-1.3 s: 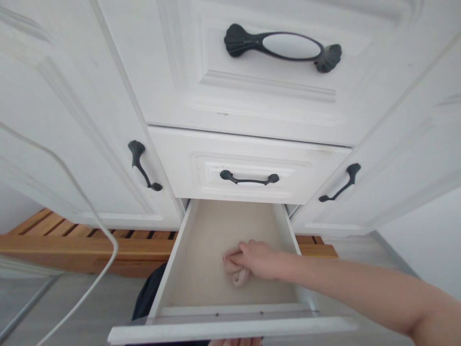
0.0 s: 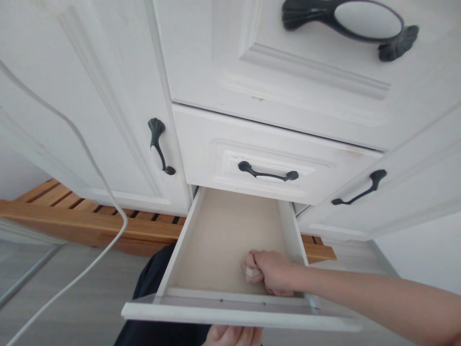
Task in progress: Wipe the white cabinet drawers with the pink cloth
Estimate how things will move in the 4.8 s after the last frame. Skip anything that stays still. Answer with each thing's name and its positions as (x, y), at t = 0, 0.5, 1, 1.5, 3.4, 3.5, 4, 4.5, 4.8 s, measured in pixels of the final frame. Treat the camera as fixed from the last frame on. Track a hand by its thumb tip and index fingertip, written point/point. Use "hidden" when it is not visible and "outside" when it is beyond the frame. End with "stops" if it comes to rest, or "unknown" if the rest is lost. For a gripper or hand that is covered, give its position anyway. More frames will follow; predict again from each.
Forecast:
pink cloth: (253, 268) (192, 267) (248, 283) (184, 280) hidden (336, 313) (324, 312) (275, 242) (253, 211)
white drawer with black handle: (238, 289) (240, 289) (242, 291) (243, 288) (246, 278) (246, 265) (247, 217) (246, 213) (245, 213)
left hand: (260, 323)/(257, 325) (257, 320)/(256, 323) (255, 325)/(258, 326) (254, 332)/(260, 327) (256, 319)/(262, 303) (256, 301)/(261, 285) (252, 241)/(259, 226) (250, 232)/(260, 216) (224, 260)/(233, 246)
right hand: (255, 281)/(252, 273) (200, 269)/(191, 261) (266, 281)/(259, 288) (191, 295)/(181, 290) unknown

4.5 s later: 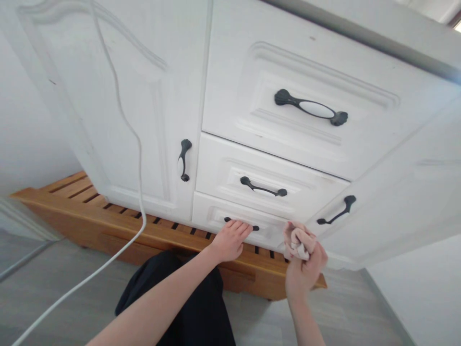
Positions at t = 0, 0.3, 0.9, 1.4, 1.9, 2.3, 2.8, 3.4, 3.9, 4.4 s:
pink cloth: (264, 251) (248, 221) (195, 209) (293, 234) (180, 217) (213, 225) (273, 252) (200, 209) (203, 230) (255, 245)
left hand: (243, 242)/(253, 228) (215, 268)/(226, 254) (192, 271)/(195, 260) stops

